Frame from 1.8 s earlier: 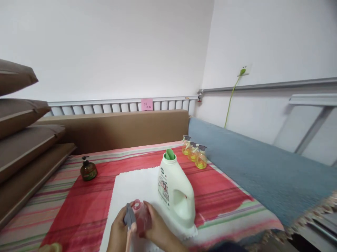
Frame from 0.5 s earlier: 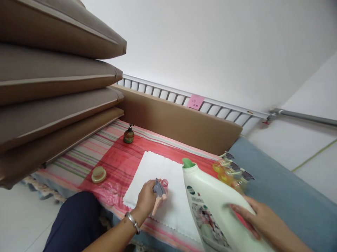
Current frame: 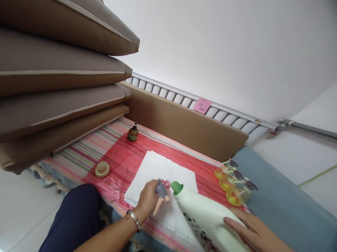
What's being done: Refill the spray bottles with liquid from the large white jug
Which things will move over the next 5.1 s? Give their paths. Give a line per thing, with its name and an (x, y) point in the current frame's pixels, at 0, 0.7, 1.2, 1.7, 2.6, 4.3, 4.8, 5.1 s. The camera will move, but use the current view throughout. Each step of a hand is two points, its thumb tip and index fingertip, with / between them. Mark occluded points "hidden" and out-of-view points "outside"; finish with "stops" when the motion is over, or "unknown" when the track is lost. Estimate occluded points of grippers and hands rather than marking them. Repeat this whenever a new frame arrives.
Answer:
large white detergent jug: (213, 221) (217, 219) (219, 219) (220, 218) hidden hidden hidden hidden
right hand: (224, 215)/(226, 226) (220, 207)/(223, 215) (219, 202)/(220, 210) (219, 201)/(222, 208) unknown

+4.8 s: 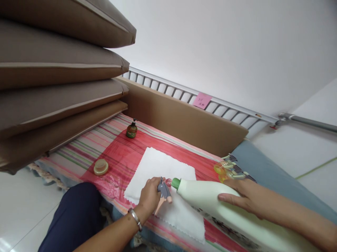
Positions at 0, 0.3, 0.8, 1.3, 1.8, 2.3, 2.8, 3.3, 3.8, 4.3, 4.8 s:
large white detergent jug: hidden hidden (227, 209) (226, 208) (226, 208) (226, 208) (226, 209) (224, 217) (225, 218) (207, 183) (206, 184)

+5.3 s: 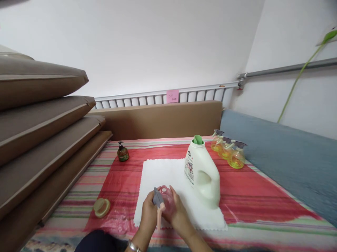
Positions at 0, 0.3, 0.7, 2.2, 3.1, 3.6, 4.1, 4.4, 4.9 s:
clear pink spray bottle: (167, 201) (168, 203) (168, 200) (152, 228) (149, 230) (150, 230) (152, 235) (152, 234) (154, 242)
grey and pink trigger spray head: (158, 200) (160, 205) (162, 205) (123, 185) (129, 202) (125, 197) (128, 188) (129, 184) (135, 185)
left hand: (164, 201)/(162, 188) (165, 204)/(164, 195) (166, 208)/(165, 192) (132, 182)/(134, 182) (137, 203)/(141, 198) (139, 202)/(140, 191) unknown
right hand: (162, 209)/(171, 186) (164, 208)/(169, 186) (166, 208)/(170, 186) (154, 244)/(154, 203) outside/(150, 202) outside/(152, 202) outside/(152, 202) outside/(152, 201) outside/(150, 208)

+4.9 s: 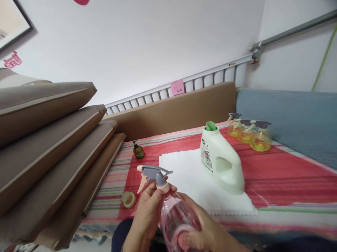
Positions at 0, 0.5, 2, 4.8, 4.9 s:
clear pink spray bottle: (179, 222) (176, 215) (174, 201) stops
grey and pink trigger spray head: (153, 174) (150, 172) (139, 168) (143, 175) (141, 176)
left hand: (162, 188)/(167, 180) (161, 184)/(162, 178) (149, 175)/(141, 166) (155, 178)/(149, 177) (152, 178)/(146, 178)
right hand: (186, 242)/(171, 194) (184, 212)/(176, 194) (188, 197)/(175, 190) (188, 198)/(177, 189) (185, 209)/(180, 186)

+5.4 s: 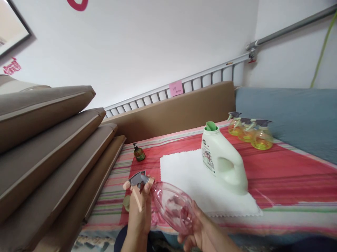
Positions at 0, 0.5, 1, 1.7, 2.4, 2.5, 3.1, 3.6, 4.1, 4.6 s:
left hand: (151, 183)/(141, 181) (149, 180)/(142, 183) (152, 179)/(139, 179) (152, 181)/(137, 180) (149, 179)/(145, 180) (147, 178)/(144, 179) (151, 179)/(144, 175) (153, 179)/(143, 176) (154, 182)/(142, 179) (153, 182)/(137, 179)
right hand: (191, 198)/(174, 200) (180, 223)/(185, 187) (183, 226)/(189, 188) (192, 199)/(176, 200) (181, 225)/(184, 191) (182, 224)/(184, 191) (185, 224)/(185, 191) (193, 210)/(177, 200) (191, 221)/(178, 216) (196, 209)/(179, 202)

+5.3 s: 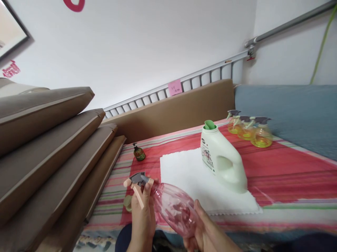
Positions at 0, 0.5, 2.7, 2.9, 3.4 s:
clear pink spray bottle: (175, 208) (175, 206) (183, 205) (183, 200) (181, 192)
grey and pink trigger spray head: (138, 180) (138, 181) (152, 177) (155, 174) (168, 172)
left hand: (151, 180)/(138, 177) (150, 179)/(138, 180) (167, 179)/(159, 178) (167, 175)/(162, 175) (172, 174)/(171, 170)
right hand: (193, 199)/(174, 212) (195, 206)/(177, 200) (196, 212)/(189, 189) (192, 202)/(187, 186) (182, 190)/(183, 186)

